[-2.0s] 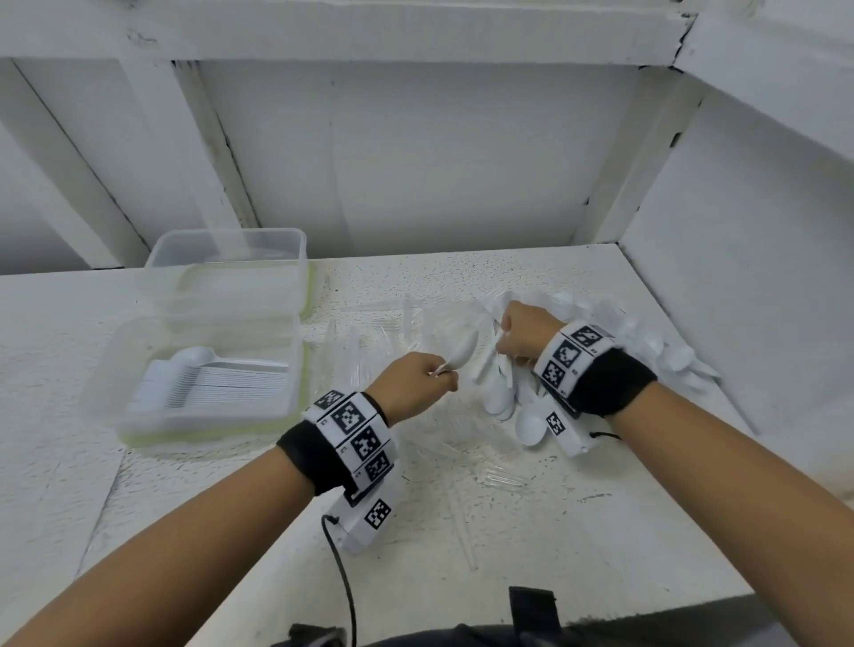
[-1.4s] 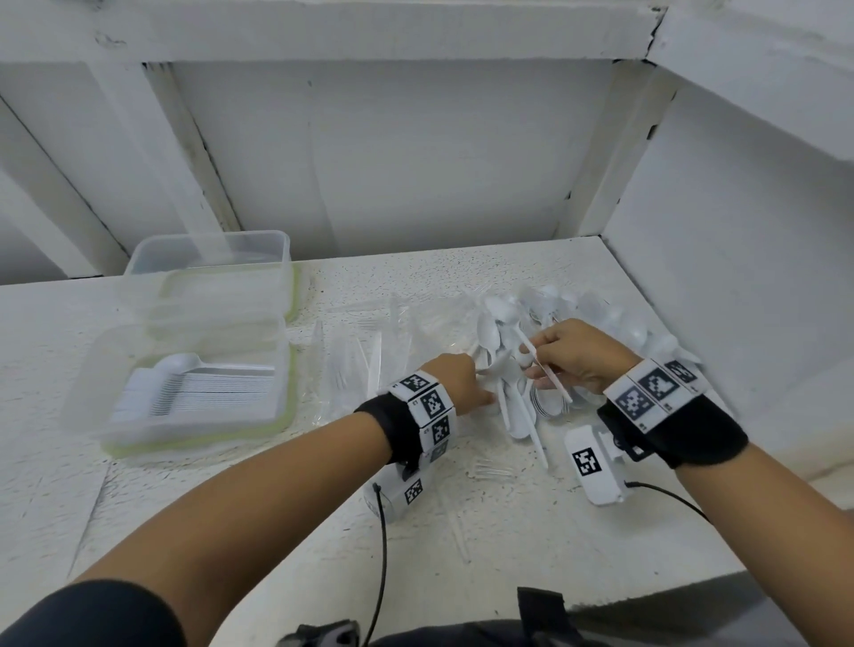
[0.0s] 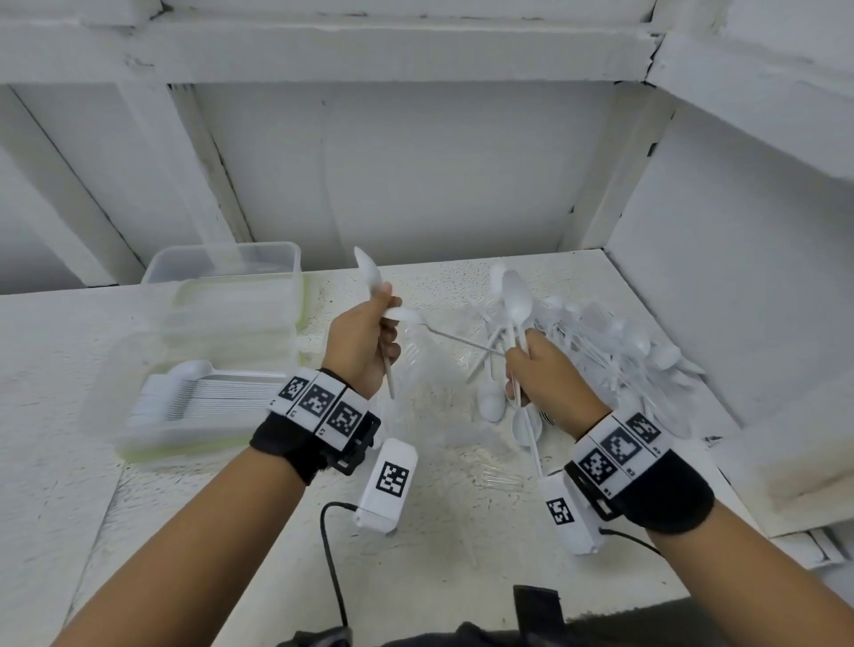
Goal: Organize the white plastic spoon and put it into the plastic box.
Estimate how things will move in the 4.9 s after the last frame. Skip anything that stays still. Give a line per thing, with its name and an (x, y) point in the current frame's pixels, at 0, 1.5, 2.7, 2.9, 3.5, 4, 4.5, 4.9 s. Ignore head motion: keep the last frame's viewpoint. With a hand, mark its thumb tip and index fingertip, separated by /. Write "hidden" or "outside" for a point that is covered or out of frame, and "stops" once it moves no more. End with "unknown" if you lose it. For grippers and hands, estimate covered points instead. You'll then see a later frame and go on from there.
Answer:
bunch of white plastic spoons: (515, 331) (543, 378) (525, 327) (444, 306) (381, 339) (336, 352) (334, 341) (309, 351)
left hand: (390, 280)/(400, 302) (485, 381)/(474, 401) (422, 353)/(413, 374) (373, 354)/(357, 379) (265, 352)/(291, 381) (305, 375)/(317, 390) (291, 373)/(314, 392) (282, 373)/(306, 383)
right hand: (508, 348)/(507, 359) (540, 420)/(553, 432) (515, 353)/(513, 370) (424, 350)/(424, 330) (366, 371)/(374, 392) (316, 361)/(312, 386) (312, 352)/(329, 380) (324, 353)/(308, 387)

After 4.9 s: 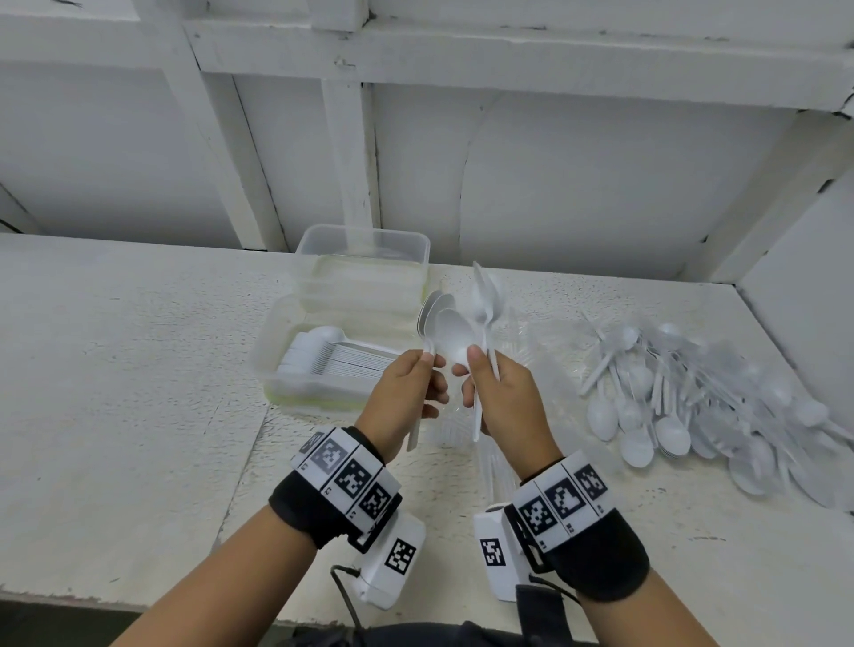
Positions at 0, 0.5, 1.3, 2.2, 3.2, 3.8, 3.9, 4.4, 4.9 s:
bunch of white plastic spoons: (458, 336) (449, 330) (428, 340) (417, 329) (428, 335) (423, 333) (425, 336) (420, 348) (415, 332)
left hand: (427, 352)/(447, 365) (435, 327)/(448, 359) (406, 322)/(435, 343) (402, 324)/(422, 327) (430, 333)/(453, 337) (436, 343)/(442, 354) (433, 341)/(447, 352) (427, 339)/(438, 345) (432, 338)/(444, 352)
right hand: (473, 341)/(455, 370) (462, 343)/(446, 380) (452, 352)/(445, 361) (446, 338)/(442, 318) (440, 346)/(425, 318) (441, 364)/(434, 322) (440, 361)/(431, 323) (481, 320)/(469, 323) (427, 358)/(428, 319)

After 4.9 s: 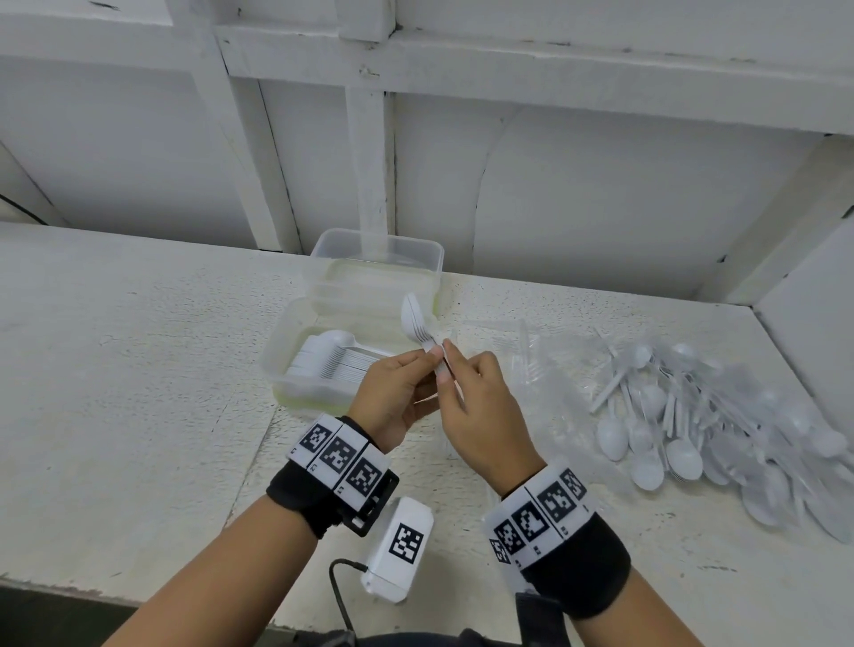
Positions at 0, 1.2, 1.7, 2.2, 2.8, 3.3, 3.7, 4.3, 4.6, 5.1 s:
bunch of white plastic spoons: (427, 341) (421, 320) (387, 310) (393, 316) (383, 318) (364, 340) (346, 345) (355, 344) stops
left hand: (443, 348)/(455, 363) (345, 340)/(345, 337) (341, 340)/(342, 337) (339, 329)/(333, 343) (332, 338)/(341, 346) (331, 340)/(342, 343) (284, 314)/(278, 301) (285, 315)/(287, 323) (283, 310)/(279, 300) (523, 366)/(530, 366)
right hand: (438, 368)/(440, 329) (437, 337)/(425, 314) (405, 323)/(392, 306) (412, 330)/(399, 313) (409, 327)/(393, 310) (383, 335)/(362, 330) (374, 341)/(362, 335) (380, 342)/(381, 346) (391, 318)/(393, 333) (588, 404)/(575, 394)

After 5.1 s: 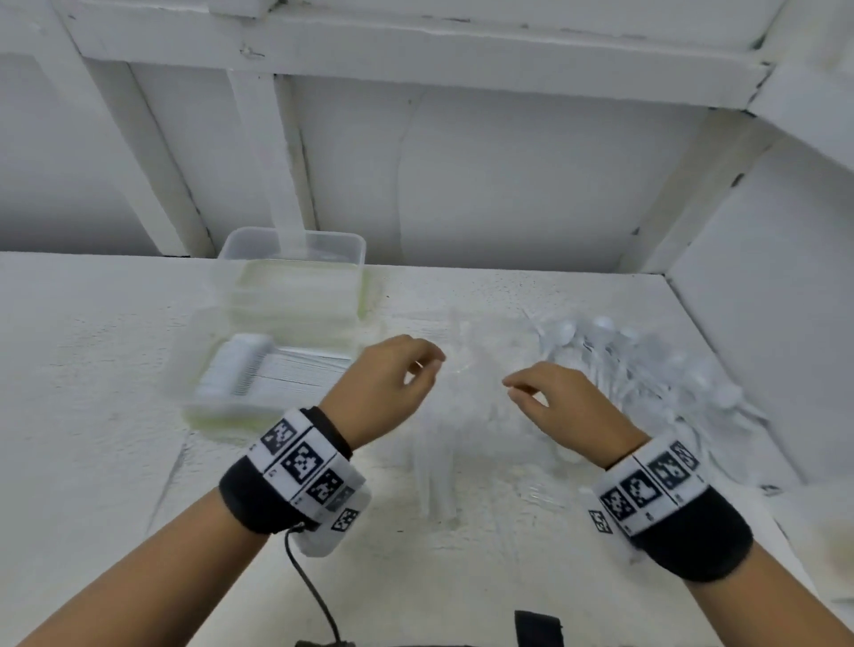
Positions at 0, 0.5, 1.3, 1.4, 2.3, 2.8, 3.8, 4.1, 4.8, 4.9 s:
bunch of white plastic spoons: hidden hidden (645, 360) (650, 360) (601, 438) (601, 449) (671, 356) (611, 371) (598, 468) (600, 465)
left hand: (439, 360)/(448, 359) (542, 423)/(548, 405) (543, 437)/(555, 396) (545, 441)/(552, 399) (520, 400)/(520, 386) (548, 457)/(562, 424) (486, 277)/(506, 292) (497, 349)/(505, 341) (543, 329)/(540, 334) (538, 320)/(532, 331)
right hand: (510, 389)/(499, 380) (611, 500)/(579, 458) (686, 335)/(673, 338) (683, 337)/(669, 342) (619, 441)/(612, 440) (605, 452)/(601, 446) (679, 317)/(659, 340) (590, 375)/(588, 359) (610, 495)/(606, 482) (597, 476)/(590, 472)

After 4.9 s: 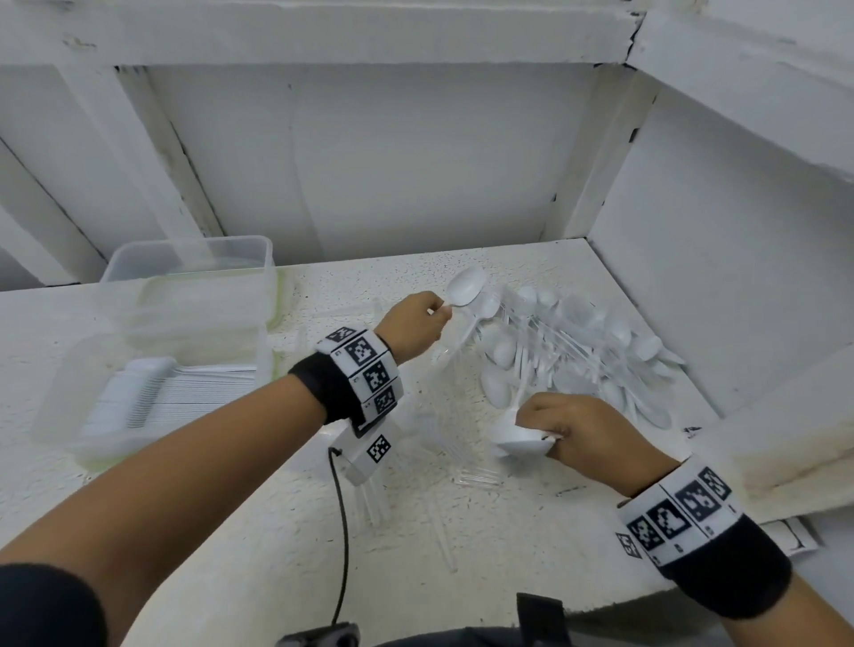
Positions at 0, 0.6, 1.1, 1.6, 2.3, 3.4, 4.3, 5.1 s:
bunch of white plastic spoons: (523, 438) (586, 343) (583, 355) (562, 332) (402, 338) (304, 393) (297, 391) (277, 391)
left hand: (450, 301)/(447, 313) (474, 339)/(462, 342) (480, 349)/(465, 353) (421, 338)/(429, 351) (260, 397)/(284, 412) (275, 411)/(278, 417) (285, 400)/(294, 409) (294, 396)/(306, 384)
right hand: (520, 449)/(515, 445) (574, 329)/(575, 349) (563, 335)/(562, 355) (542, 307)/(524, 321) (383, 316)/(385, 347) (294, 367)/(304, 391) (301, 355)/(306, 374) (297, 387)/(299, 405)

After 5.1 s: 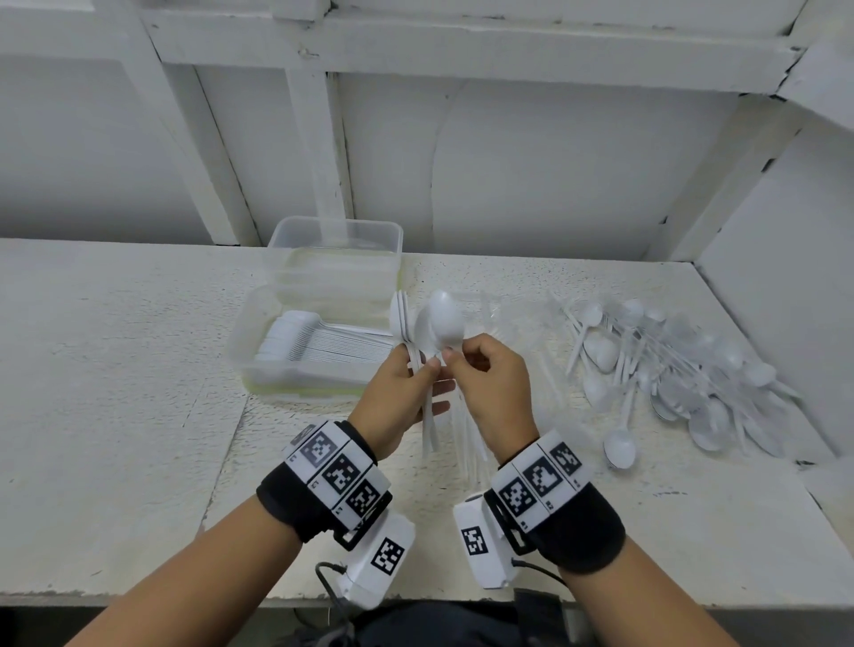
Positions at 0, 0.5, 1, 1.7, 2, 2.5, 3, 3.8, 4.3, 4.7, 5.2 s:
bunch of white plastic spoons: (427, 347) (426, 345) (412, 356) (426, 357) (433, 356) (436, 367) (442, 372) (371, 299) (356, 268) (355, 269) (340, 294)
left hand: (441, 353)/(445, 347) (435, 353)/(436, 355) (426, 354)/(431, 343) (429, 351)/(441, 344) (433, 352)/(447, 370) (441, 365)/(462, 372) (454, 366)/(470, 387) (387, 294)/(396, 294) (349, 266)/(370, 285) (292, 305)/(305, 307) (301, 311)/(310, 312)
right hand: (446, 346)/(448, 360) (440, 342)/(443, 374) (479, 325)/(476, 324) (445, 329)/(432, 338) (450, 328)/(449, 331) (445, 331)/(441, 337) (442, 318)/(444, 322) (399, 326)/(402, 292) (390, 285)/(382, 266) (376, 282)/(377, 279) (366, 298)/(363, 292)

